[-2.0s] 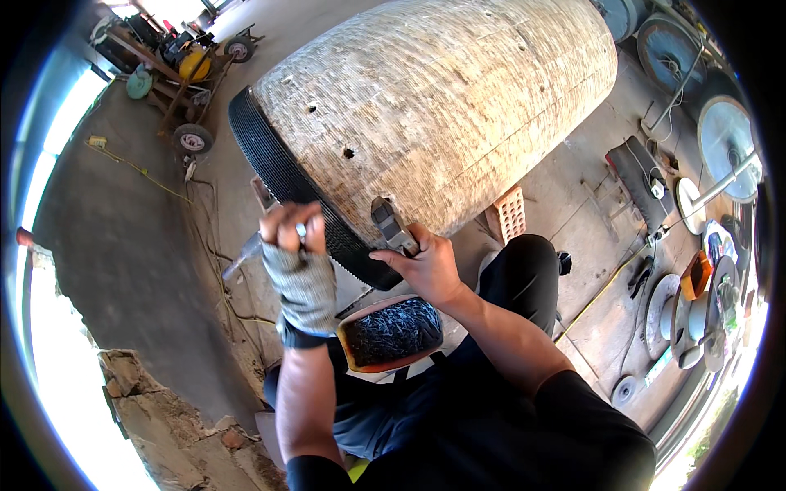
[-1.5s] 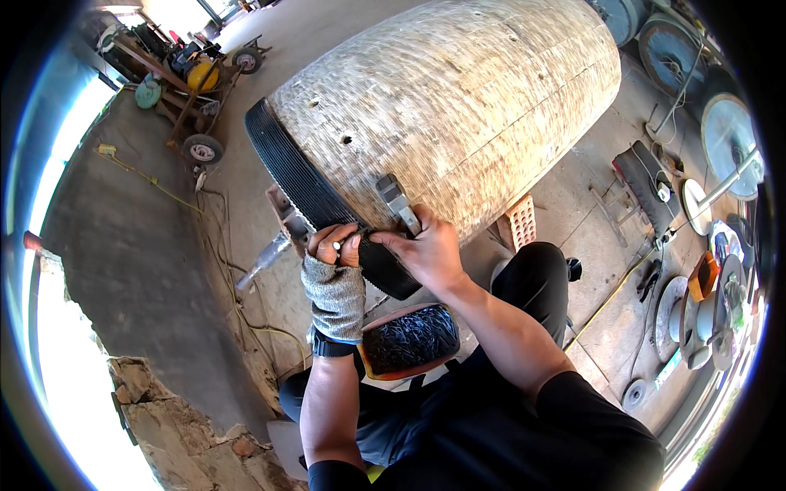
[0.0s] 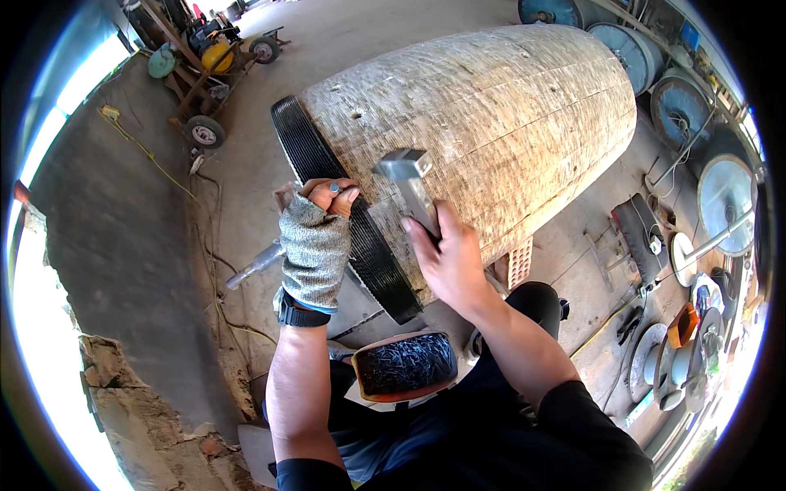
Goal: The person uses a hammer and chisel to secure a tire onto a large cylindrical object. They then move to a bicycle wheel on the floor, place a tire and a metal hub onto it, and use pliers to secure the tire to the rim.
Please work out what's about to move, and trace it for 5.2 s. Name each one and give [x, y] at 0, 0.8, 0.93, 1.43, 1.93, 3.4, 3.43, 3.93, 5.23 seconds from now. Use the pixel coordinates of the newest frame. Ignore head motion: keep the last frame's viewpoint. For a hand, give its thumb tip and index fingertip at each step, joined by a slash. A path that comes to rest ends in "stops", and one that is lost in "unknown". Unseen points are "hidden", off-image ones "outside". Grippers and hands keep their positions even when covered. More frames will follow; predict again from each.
steel hammer: [415, 194] [435, 217] [411, 219] [430, 223] [428, 225] [382, 160] [380, 161] [376, 162] [436, 150]
right hand: [409, 226]/[425, 209] [430, 247]/[442, 239] [428, 248]/[435, 241] [432, 250]/[444, 240] [427, 260]/[441, 252] [378, 204]/[397, 193] [378, 204]/[398, 192] [376, 206]/[397, 191] [423, 209]/[435, 192]

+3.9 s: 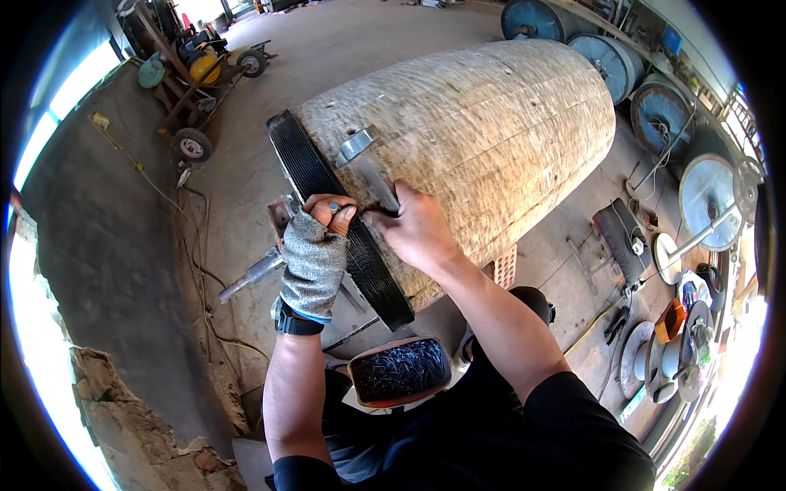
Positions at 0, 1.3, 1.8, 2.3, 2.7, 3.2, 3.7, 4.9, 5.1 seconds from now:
steel hammer: [371, 176] [430, 163] [451, 200] [447, 227] [438, 230] [534, 245] [473, 231] [461, 268] [451, 302]
thin metal chisel: [335, 207] [344, 207] [360, 210] [377, 216] [375, 219] [384, 215] [383, 218] [309, 195] [358, 323]
left hand: [351, 211]/[350, 206] [350, 211]/[349, 209] [361, 218]/[359, 208] [366, 224]/[368, 212] [366, 226]/[368, 213] [372, 226]/[372, 212] [371, 228]/[371, 218] [335, 203]/[331, 202] [373, 315]/[380, 300]
right hand: [372, 217]/[391, 203] [418, 219]/[429, 203] [450, 255]/[451, 244] [463, 264]/[475, 244] [468, 262]/[480, 250] [486, 268]/[490, 256] [478, 276]/[489, 272] [469, 301]/[475, 294] [472, 319]/[480, 304]

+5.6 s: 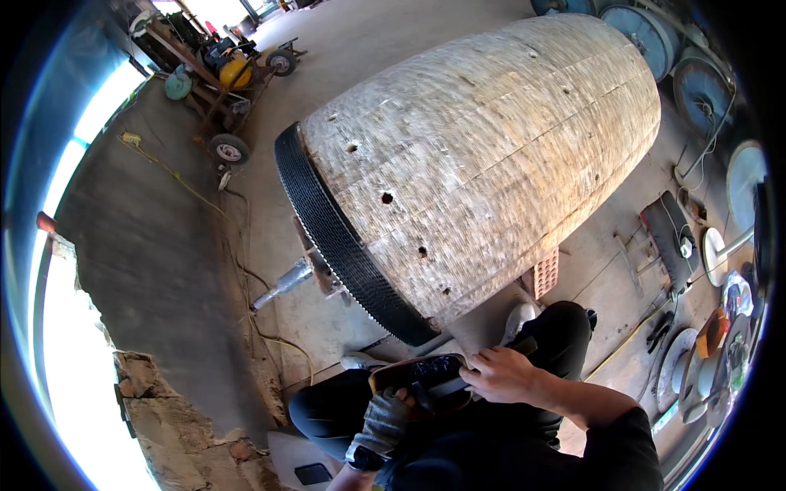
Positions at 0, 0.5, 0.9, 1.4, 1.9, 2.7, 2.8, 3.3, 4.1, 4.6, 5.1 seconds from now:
steel hammer: [445, 388] [445, 383] [450, 378] [454, 383] [482, 281] [422, 195] [407, 193] [377, 184] [364, 181] [367, 181] [386, 185]
left hand: [413, 399]/[407, 395] [409, 406]/[407, 397] [399, 395]/[390, 396] [408, 393]/[406, 394] [329, 303]/[327, 299] [320, 200]/[315, 145] [322, 199]/[320, 143] [323, 193]/[311, 140] [324, 192]/[287, 151] [335, 193]/[282, 149] [338, 205]/[276, 184]
right hand: [473, 385]/[470, 372] [467, 386]/[466, 369] [476, 382]/[472, 368] [489, 386]/[494, 377] [485, 338]/[498, 323] [442, 241]/[456, 226] [436, 238]/[450, 220] [415, 227]/[428, 208] [404, 222]/[422, 208] [406, 222]/[425, 212] [407, 228]/[423, 214]

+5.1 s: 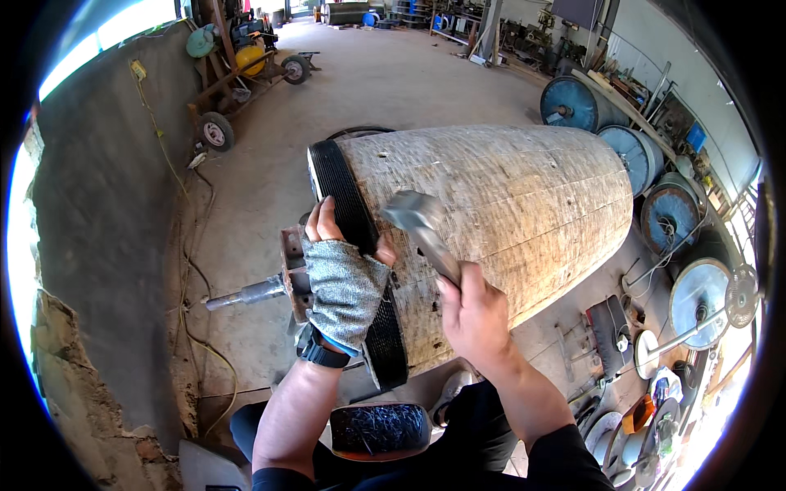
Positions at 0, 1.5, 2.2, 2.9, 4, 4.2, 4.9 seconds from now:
steel hammer: [427, 238] [471, 223] [437, 220] [423, 227] [398, 200] [433, 163] [395, 174]
right hand: [435, 281]/[453, 273] [451, 271]/[463, 270] [452, 270]/[465, 275] [439, 270]/[454, 275] [429, 221]/[445, 231] [432, 222]/[447, 234] [414, 213]/[432, 226]

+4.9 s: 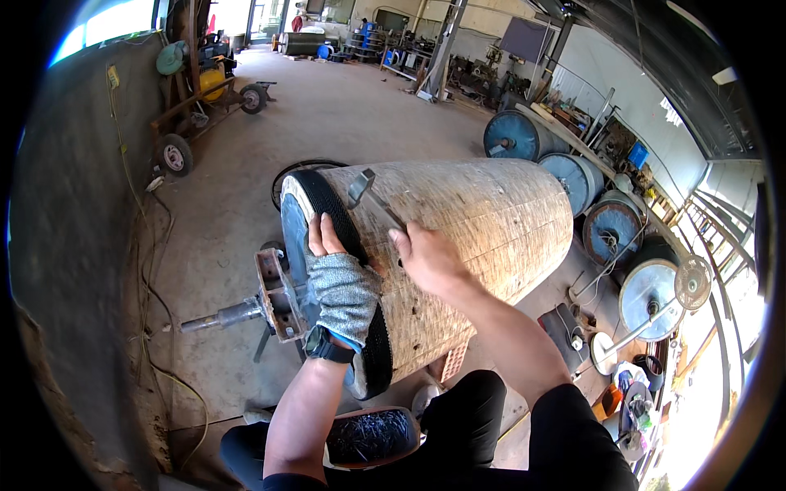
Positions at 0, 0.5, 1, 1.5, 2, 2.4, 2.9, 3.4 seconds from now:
steel hammer: [378, 204] [447, 293] [390, 438] [407, 433] stops
green-handled pliers: hidden hidden hidden [464, 438] [464, 438] [481, 437] [507, 435] [540, 429]
left hand: [369, 265]/[323, 215] [365, 261]/[320, 223] [280, 481]/[270, 473] [300, 471]/[294, 461] outside/[200, 480] [277, 480]/[267, 464] outside outside
right hand: [396, 236]/[407, 248] [455, 327]/[460, 317] [411, 442]/[413, 425] [512, 393]/[514, 392] [445, 457]/[449, 454] [434, 457]/[440, 459] [494, 452]/[505, 450] [553, 436]/[559, 433]

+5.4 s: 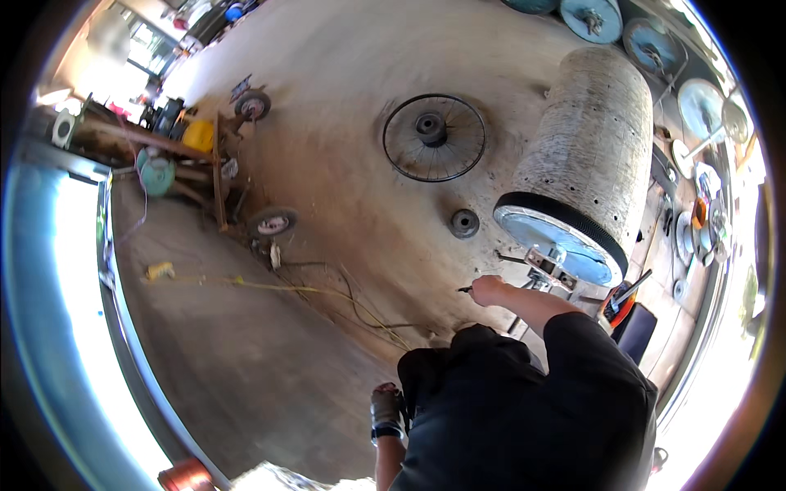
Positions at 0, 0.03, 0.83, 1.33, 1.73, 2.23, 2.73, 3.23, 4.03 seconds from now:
green-handled pliers: [469, 290] [460, 286] [347, 188] [384, 172] [380, 155] [385, 134] [389, 144] [394, 165] [394, 161]
large grooved metal pulley hub: [431, 126] [431, 126] [431, 126] [431, 126] [431, 126] [433, 127] [429, 120] [448, 174] [448, 159]
left hand: [390, 385]/[393, 386] [386, 381]/[389, 382] [340, 189]/[357, 192] [386, 168]/[388, 168] [385, 151]/[387, 155] [387, 130]/[391, 137] [392, 142]/[395, 146] [398, 162]/[401, 165] [398, 159]/[401, 163]
right hand: [476, 297]/[483, 296] [469, 295]/[474, 294] [353, 189]/[353, 199] [388, 151]/[396, 150] [414, 137]/[425, 126] [417, 144]/[428, 129] [426, 135]/[436, 126] [443, 196]/[465, 197] [451, 156]/[458, 150]

